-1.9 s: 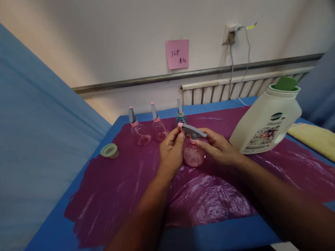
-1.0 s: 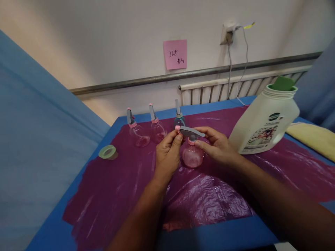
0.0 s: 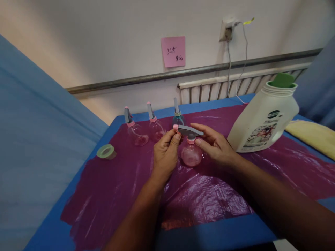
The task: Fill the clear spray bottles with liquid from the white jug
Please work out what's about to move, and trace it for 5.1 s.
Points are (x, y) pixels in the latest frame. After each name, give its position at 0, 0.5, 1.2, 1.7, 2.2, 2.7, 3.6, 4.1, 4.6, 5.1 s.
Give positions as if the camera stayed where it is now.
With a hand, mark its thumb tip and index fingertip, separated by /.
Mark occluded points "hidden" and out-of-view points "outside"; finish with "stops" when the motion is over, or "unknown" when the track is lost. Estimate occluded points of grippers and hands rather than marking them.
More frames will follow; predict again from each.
pink spray bottle with grey trigger head: (192, 149) (192, 149) (193, 149) (193, 149) (193, 149) (193, 149) (193, 150) (193, 150) (191, 151) (196, 129)
left hand: (181, 134)/(182, 129) (181, 134)/(182, 129) (181, 134)/(182, 129) (182, 134)/(183, 129) (182, 134)/(184, 130) (182, 134)/(183, 129) (190, 144)/(179, 126) (197, 157)/(193, 140) (197, 158)/(194, 139) (189, 146)/(185, 135)
right hand: (194, 141)/(190, 126) (190, 144)/(191, 127) (193, 142)/(190, 124) (191, 143)/(191, 125) (189, 146)/(191, 126) (190, 145)/(191, 127) (191, 143)/(189, 133) (192, 143)/(191, 134) (191, 145)/(189, 136) (196, 119)/(199, 114)

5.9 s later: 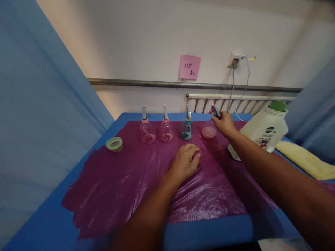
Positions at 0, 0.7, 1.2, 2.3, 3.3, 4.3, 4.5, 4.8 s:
teal spray bottle body: (186, 130) (187, 132) (198, 144) (199, 152) stops
grey and green spray head with tube: (189, 112) (190, 112) (203, 121) (203, 135) stops
left hand: (199, 155)/(202, 152) (199, 154)/(202, 152) (192, 146)/(190, 134) (208, 158)/(190, 130) (207, 159)/(193, 134) stops
right hand: (212, 117)/(215, 114) (185, 121)/(189, 116) (198, 132)/(200, 127) (201, 146)/(204, 134) (203, 149)/(208, 132) stops

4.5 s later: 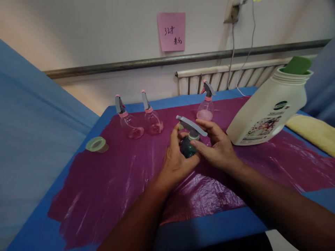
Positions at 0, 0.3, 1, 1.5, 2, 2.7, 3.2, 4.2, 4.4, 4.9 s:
grey and green spray head with tube: (192, 127) (191, 127) (191, 126) (191, 126) (191, 126) (191, 126) (191, 125) (220, 100) (251, 73) (228, 58)
left hand: (199, 150)/(179, 125) (200, 151)/(179, 125) (200, 151)/(179, 125) (200, 151)/(179, 125) (200, 151)/(179, 125) (202, 150)/(180, 124) (201, 150)/(179, 124) (201, 153)/(193, 135) stops
right hand: (191, 142)/(195, 122) (194, 143)/(195, 120) (191, 143)/(196, 121) (191, 143)/(197, 120) (191, 142)/(197, 120) (194, 140)/(194, 120) (193, 140)/(193, 122) (212, 124)/(214, 110) (232, 116)/(239, 96) (208, 116)/(215, 80)

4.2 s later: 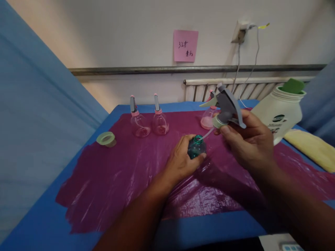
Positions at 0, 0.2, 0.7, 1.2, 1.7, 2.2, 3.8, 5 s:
grey and green spray head with tube: (226, 107) (253, 88) (238, 78) (89, 198) (109, 189) (114, 184) stops
white jug with green spout: (276, 115) (276, 115) (276, 115) (276, 115) (276, 115) (276, 115) hidden (271, 130)
right hand: (218, 127)/(221, 115) (236, 120)/(243, 105) (219, 117)/(228, 91) (108, 188)/(105, 189) (116, 183)/(116, 185) (222, 154)/(218, 142) unknown

